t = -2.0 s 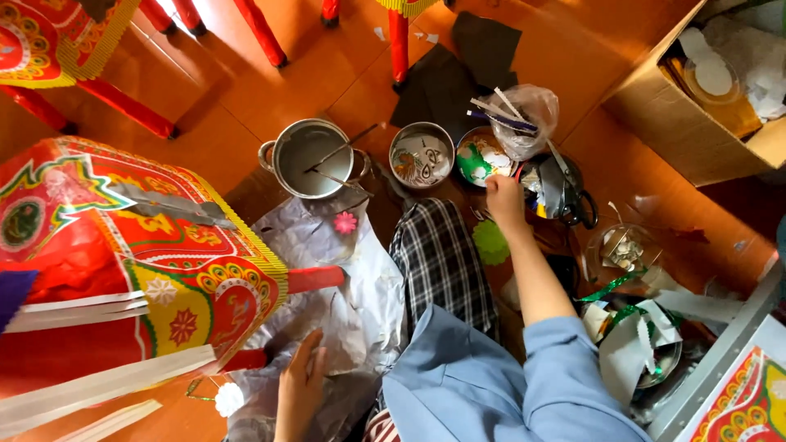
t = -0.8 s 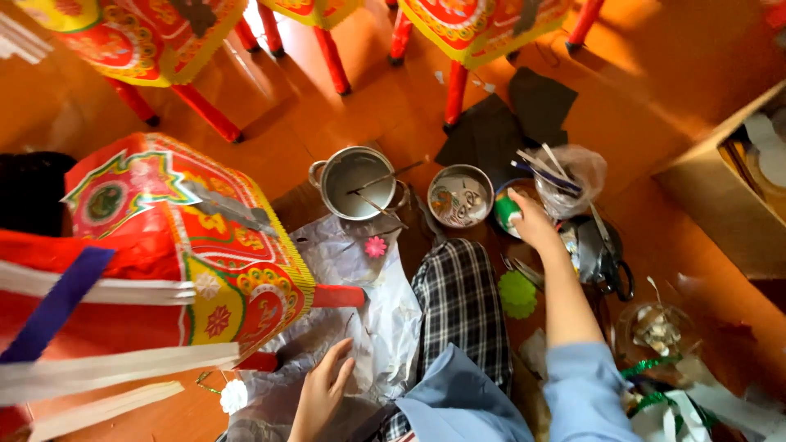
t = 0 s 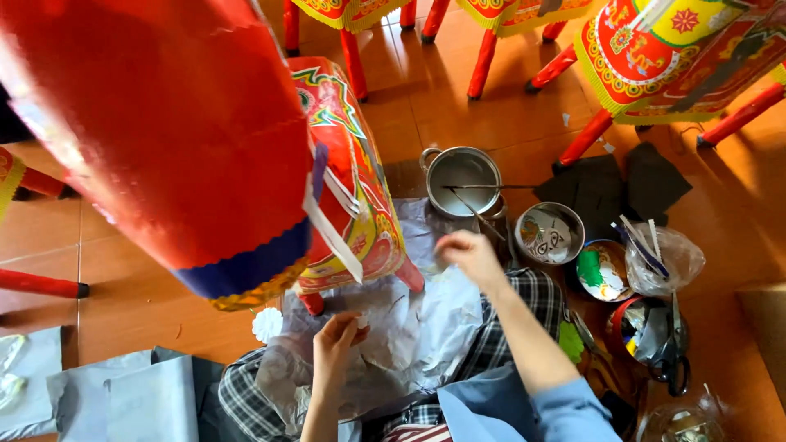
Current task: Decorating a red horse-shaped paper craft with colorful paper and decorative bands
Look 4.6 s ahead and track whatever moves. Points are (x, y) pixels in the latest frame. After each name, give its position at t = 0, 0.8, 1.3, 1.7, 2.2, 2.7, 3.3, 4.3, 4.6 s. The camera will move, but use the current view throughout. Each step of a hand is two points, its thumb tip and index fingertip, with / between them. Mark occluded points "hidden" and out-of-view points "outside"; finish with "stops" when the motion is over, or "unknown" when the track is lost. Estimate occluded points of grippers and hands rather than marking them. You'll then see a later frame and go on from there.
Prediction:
small white and gold paper flower: (361, 323) (351, 325) (357, 308) (377, 288) (373, 299) (257, 317) (102, 253) hidden hidden
small white and gold paper flower: hidden hidden (429, 204) (376, 296) (379, 297) (385, 274) (300, 216) (284, 226) hidden
left hand: (357, 323)/(361, 318) (351, 323)/(354, 319) (360, 310)/(362, 303) (379, 296)/(376, 279) (371, 309)/(373, 293) (267, 325)/(263, 308) (140, 293)/(75, 269) (160, 322)/(100, 266) (161, 312)/(110, 253)
right hand: (439, 259)/(430, 251) (430, 185)/(426, 184) (430, 210)/(429, 203) (386, 300)/(372, 301) (386, 304)/(373, 306) (397, 275)/(386, 271) (316, 204)/(303, 207) (297, 222)/(285, 214) (293, 232)/(278, 213)

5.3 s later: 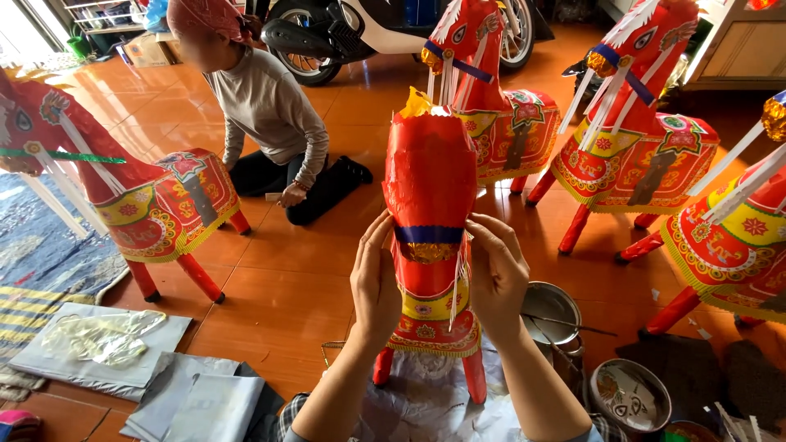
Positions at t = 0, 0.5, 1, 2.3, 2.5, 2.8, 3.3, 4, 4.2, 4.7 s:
left hand: (381, 247)/(391, 217) (417, 261)/(404, 225) (383, 260)/(371, 237) (420, 264)/(414, 261) (418, 271)/(411, 270) (414, 282)/(420, 273) (410, 277)/(412, 274) (426, 278)/(423, 275) (443, 292)/(434, 280) (441, 296)/(445, 248)
right hand: (477, 236)/(468, 221) (452, 261)/(458, 230) (436, 294)/(432, 274) (422, 289)/(413, 244) (437, 319)/(436, 268) (446, 296)/(440, 280) (441, 278)/(426, 270) (462, 277)/(454, 262) (460, 272)/(459, 252) (458, 267)/(469, 234)

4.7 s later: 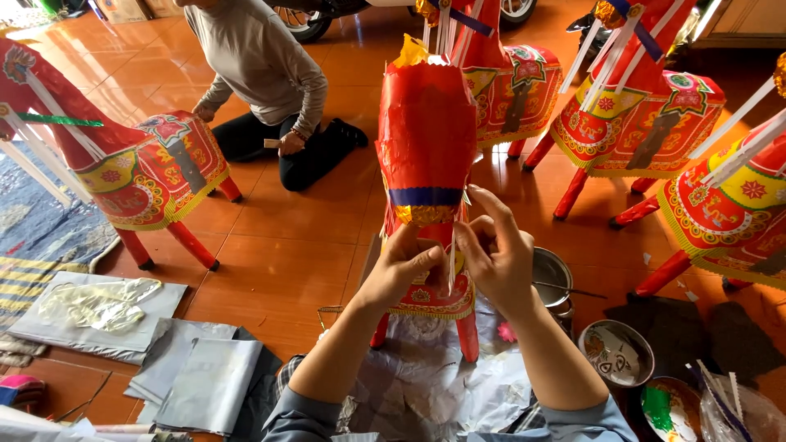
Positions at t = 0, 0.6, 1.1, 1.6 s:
left hand: (441, 253)/(446, 206) (424, 287)/(424, 240) (447, 358)/(456, 351) (483, 384)/(489, 378)
right hand: (459, 223)/(472, 188) (513, 238)/(519, 221) outside (612, 377)/(609, 379)

